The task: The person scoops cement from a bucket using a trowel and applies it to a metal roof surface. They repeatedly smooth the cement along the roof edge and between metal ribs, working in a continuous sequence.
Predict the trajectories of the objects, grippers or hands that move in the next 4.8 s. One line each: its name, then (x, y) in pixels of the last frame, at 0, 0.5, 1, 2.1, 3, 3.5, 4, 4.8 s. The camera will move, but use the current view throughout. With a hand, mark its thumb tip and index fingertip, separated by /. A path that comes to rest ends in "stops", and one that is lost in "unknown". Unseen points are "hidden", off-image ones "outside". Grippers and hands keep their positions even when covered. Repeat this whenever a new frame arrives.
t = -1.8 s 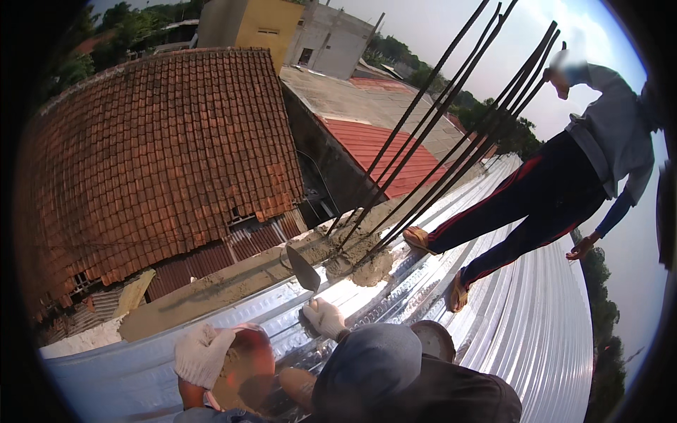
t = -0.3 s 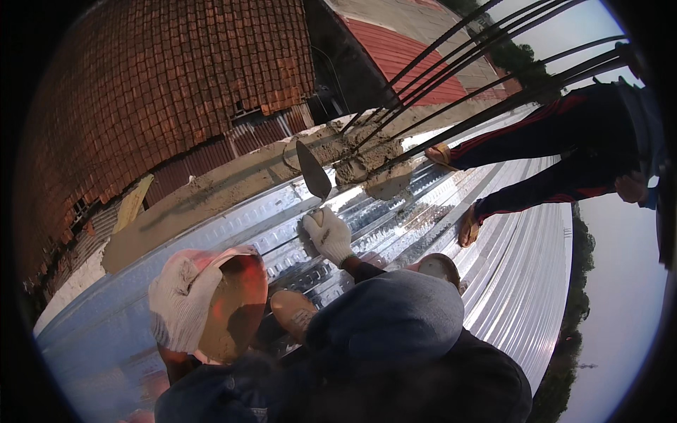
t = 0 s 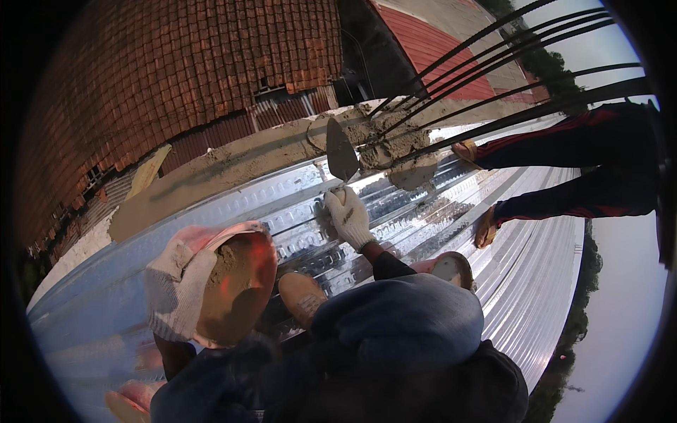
pointed steel trowel: (343, 162) (314, 155) (327, 148) (296, 156) (293, 189) (230, 267) (213, 251) (235, 254)
red plastic cement bucket: (227, 283) (223, 283) (220, 281) (220, 281) (215, 272) stops
left hand: (211, 250)/(207, 246) (190, 260)/(184, 262) (184, 261)/(173, 273) (178, 255)/(176, 268) (156, 238)/(157, 242) (158, 243)/(155, 237) (169, 220)/(170, 219) (185, 213)/(179, 213)
right hand: (328, 194)/(336, 197) (329, 168)/(332, 179) (338, 156)/(338, 176) (308, 168)/(313, 185) (327, 214)/(328, 199) (268, 284)/(266, 269) (255, 262)/(246, 245) (272, 265)/(273, 251)

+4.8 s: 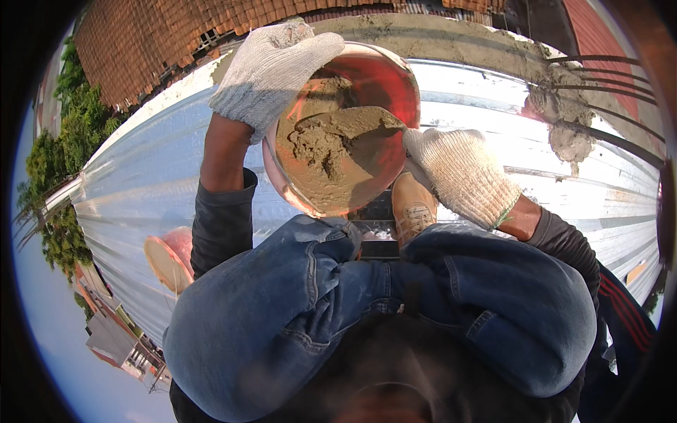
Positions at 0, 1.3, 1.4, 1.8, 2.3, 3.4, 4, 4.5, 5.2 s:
pointed steel trowel: (370, 125) (381, 140) (373, 151) (362, 142) (375, 142) (346, 130) (335, 182) (265, 163) (217, 64)
red plastic cement bucket: (341, 129) (359, 149) (355, 147) (340, 135) (352, 141) (317, 183) (297, 185) (231, 195) (223, 218)
left hand: (334, 51)/(321, 54) (326, 112)/(331, 93) (332, 96)/(344, 74) (280, 92)/(273, 68) (310, 110)/(302, 67) (272, 135)/(275, 145) (279, 154)/(281, 129) (183, 217)/(190, 213) (184, 233)/(189, 236)
right hand: (409, 156)/(417, 141) (422, 176)/(430, 162) (411, 182)/(419, 168) (396, 179)/(401, 154) (414, 177)/(420, 161) (399, 151)/(407, 134) (370, 204)/(387, 193) (301, 185)/(333, 173) (238, 67)/(241, 51)

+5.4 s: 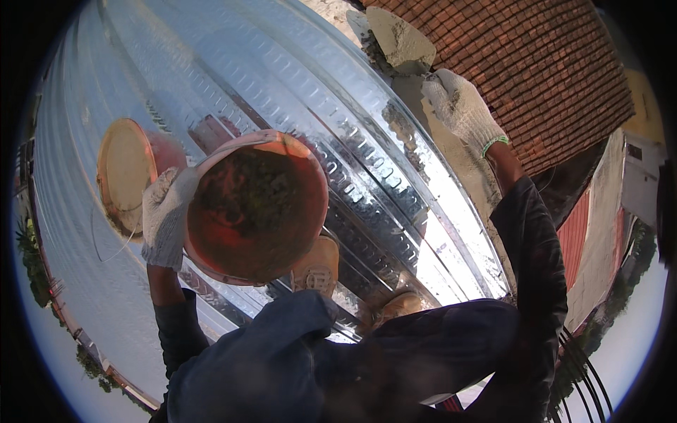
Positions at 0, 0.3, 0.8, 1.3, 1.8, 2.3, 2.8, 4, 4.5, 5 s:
pointed steel trowel: (410, 52) (404, 70) (432, 105) (469, 169) (456, 193) (407, 183) (378, 228) (431, 88) (391, 55) (377, 37)
red plastic cement bucket: (255, 207) (260, 206) (266, 206) (267, 200) (384, 191) (404, 227) (374, 179) (258, 181) stops
left hand: (185, 175)/(188, 180) (194, 170)/(196, 174) (206, 162)/(210, 167) (202, 161)/(206, 159) (326, 148)/(312, 146) (410, 184)/(403, 187) (309, 124)/(302, 120) (180, 165)/(185, 165) (181, 163)/(188, 168) (186, 157)/(192, 165)
right hand: (424, 86)/(435, 89) (416, 86)/(431, 103) (441, 122)/(454, 129) (485, 196)/(490, 199) (484, 249)/(494, 231) (427, 234)/(429, 220) (397, 273)/(401, 262) (444, 141)/(442, 145) (395, 86)/(410, 74) (391, 41)/(406, 62)

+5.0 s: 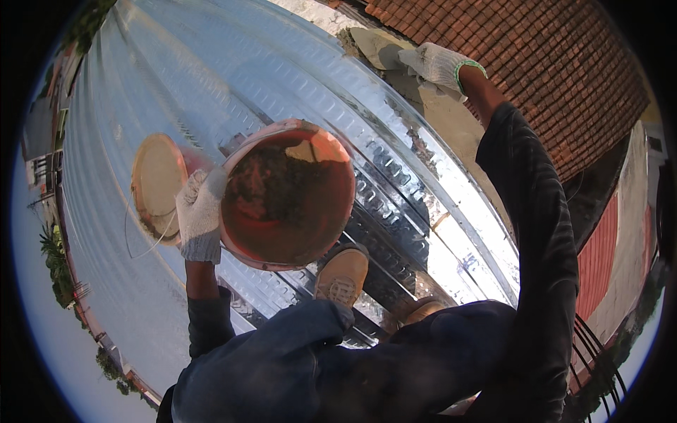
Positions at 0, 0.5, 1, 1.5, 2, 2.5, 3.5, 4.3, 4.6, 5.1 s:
pointed steel trowel: (385, 53) (407, 77) (397, 63) (395, 68) (441, 111) (490, 179) (448, 153) (441, 168) (435, 151) (434, 146)
red plastic cement bucket: (286, 195) (282, 191) (285, 194) (281, 191) (282, 192) (319, 186) (404, 171) (407, 176) (404, 166) (411, 168)
left hand: (216, 170)/(222, 177) (207, 166)/(215, 172) (214, 169)/(219, 179) (207, 167)/(214, 172) (206, 167)/(215, 167) (221, 171)/(218, 149) (391, 92)/(390, 89) (437, 93)/(420, 85) (436, 73)/(419, 76) (437, 83)/(421, 85)
right hand: (398, 55)/(416, 74) (424, 87)/(442, 99) (414, 76)/(428, 78) (411, 73)/(425, 76) (460, 128)/(472, 131) (510, 204)/(515, 203) (469, 221)/(478, 197) (470, 211)/(473, 190) (450, 206)/(459, 189) (451, 219)/(460, 194)

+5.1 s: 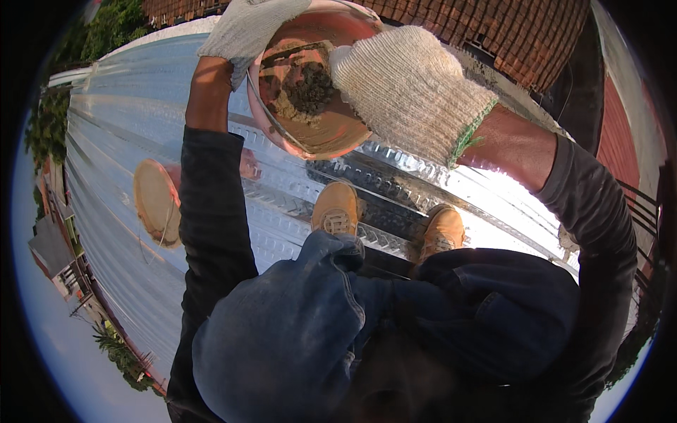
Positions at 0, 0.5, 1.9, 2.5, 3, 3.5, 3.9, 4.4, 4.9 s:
pointed steel trowel: (310, 49) (332, 111) (294, 107) (256, 7) (255, 14) (262, 27) (297, 26) (352, 38) (397, 57)
red plastic cement bucket: (315, 79) (316, 85) (242, 153) (244, 170) (241, 171) (242, 173) (241, 170) (241, 168) (239, 164)
left hand: (285, 10)/(285, 20) (292, 18)/(291, 27) (171, 169)/(180, 165) (184, 184)/(191, 185) (184, 180)/(188, 182) (182, 184)/(186, 183) (182, 176)/(188, 177) (183, 173)/(190, 177) (175, 172)/(183, 168)
right hand: (367, 96)/(364, 73) (396, 140)/(382, 110) (331, 124)/(354, 149) (268, 35)/(286, 32) (265, 24)/(283, 22) (267, 23)/(295, 19) (303, 24)/(333, 23) (361, 36)/(387, 42) (428, 70)/(433, 73)

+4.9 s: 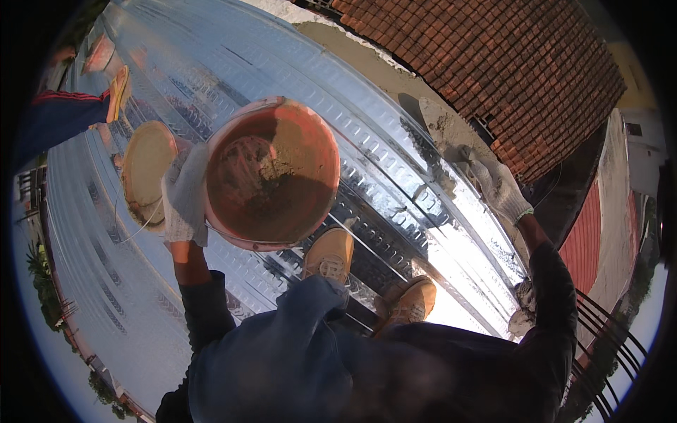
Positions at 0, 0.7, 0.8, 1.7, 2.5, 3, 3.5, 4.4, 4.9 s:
pointed steel trowel: (453, 139) (391, 150) (390, 138) (385, 153) (375, 120) (382, 129) (391, 155) (331, 175) (381, 91)
red plastic cement bucket: (271, 173) (368, 141) (375, 141) (369, 140) (360, 129) (370, 137) (384, 151) (339, 135) (267, 153)
left hand: (200, 150)/(208, 148) (320, 101)/(323, 101) (333, 101)/(336, 105) (333, 78)/(327, 89) (341, 61)/(341, 58) (369, 76)/(367, 70) (365, 93)/(362, 87) (265, 95)/(269, 93) (184, 142)/(194, 136)
right hand: (475, 166)/(474, 166) (423, 197)/(429, 178) (423, 192)/(429, 171) (411, 213)/(421, 194) (396, 188)/(403, 166) (402, 190)/(414, 173) (413, 215)/(416, 191) (352, 233)/(353, 243) (401, 151)/(398, 168)

